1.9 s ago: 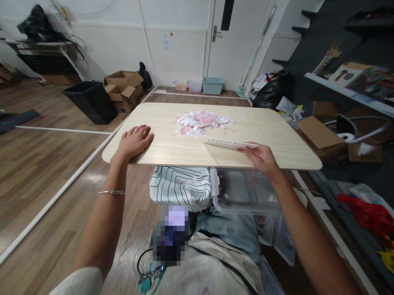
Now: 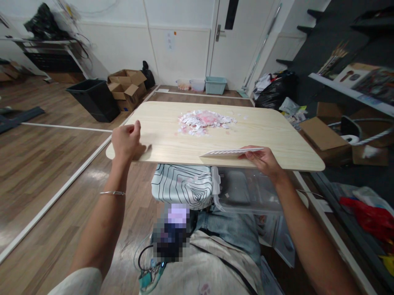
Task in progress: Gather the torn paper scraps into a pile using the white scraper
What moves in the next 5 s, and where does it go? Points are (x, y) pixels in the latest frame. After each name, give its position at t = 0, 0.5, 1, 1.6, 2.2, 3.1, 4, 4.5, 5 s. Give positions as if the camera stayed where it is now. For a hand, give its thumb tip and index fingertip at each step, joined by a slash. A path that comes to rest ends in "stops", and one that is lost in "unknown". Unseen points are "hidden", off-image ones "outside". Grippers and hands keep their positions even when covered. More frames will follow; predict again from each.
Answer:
white slotted plastic scraper: (233, 152) (233, 152) (232, 152) (232, 152) (238, 145) (234, 149) stops
left hand: (136, 122)/(140, 137) (130, 123)/(138, 138) (132, 124)/(140, 139) (137, 126)/(140, 140) (140, 127)/(141, 141) stops
right hand: (242, 152)/(238, 154) (243, 152)/(238, 155) (242, 152)/(240, 156) (242, 152)/(239, 155) (249, 145)/(249, 152) (244, 147)/(245, 154) stops

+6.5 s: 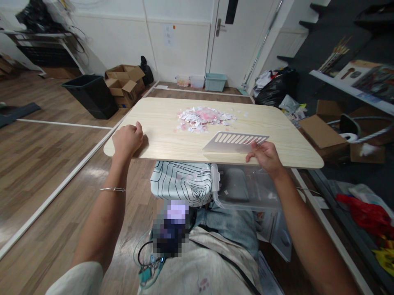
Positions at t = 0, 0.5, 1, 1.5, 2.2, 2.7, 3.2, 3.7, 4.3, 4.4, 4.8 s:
right hand: (248, 141)/(249, 149) (251, 137)/(248, 144) (249, 137)/(248, 145) (249, 137)/(249, 143) stops

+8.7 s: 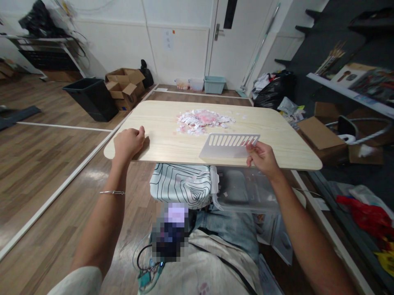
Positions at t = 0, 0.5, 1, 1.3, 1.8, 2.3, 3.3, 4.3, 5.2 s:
white slotted plastic scraper: (229, 146) (227, 151) (228, 149) (227, 154) (230, 157) (228, 153) (229, 156) (229, 154) (229, 152)
right hand: (244, 143)/(245, 150) (241, 150)/(243, 155) (242, 147)/(242, 154) (241, 150)/(240, 156) (242, 154)/(240, 157) (241, 149)/(240, 154) (240, 154)/(237, 158) (241, 152)/(243, 157) (242, 147)/(242, 154)

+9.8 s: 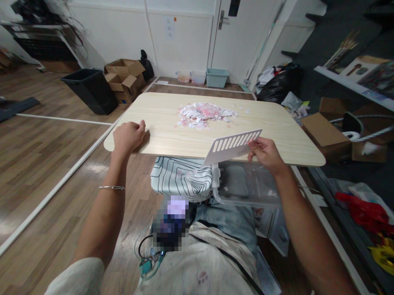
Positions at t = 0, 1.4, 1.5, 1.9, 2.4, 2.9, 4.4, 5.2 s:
white slotted plastic scraper: (232, 147) (233, 147) (237, 142) (238, 129) (234, 135) (233, 142) (230, 124) (228, 135)
right hand: (246, 143)/(246, 147) (247, 142)/(248, 147) (251, 138)/(251, 144) (252, 133)/(249, 137) (248, 136)/(245, 139) (247, 138)/(246, 144) (237, 136)/(234, 130) (245, 138)/(237, 139)

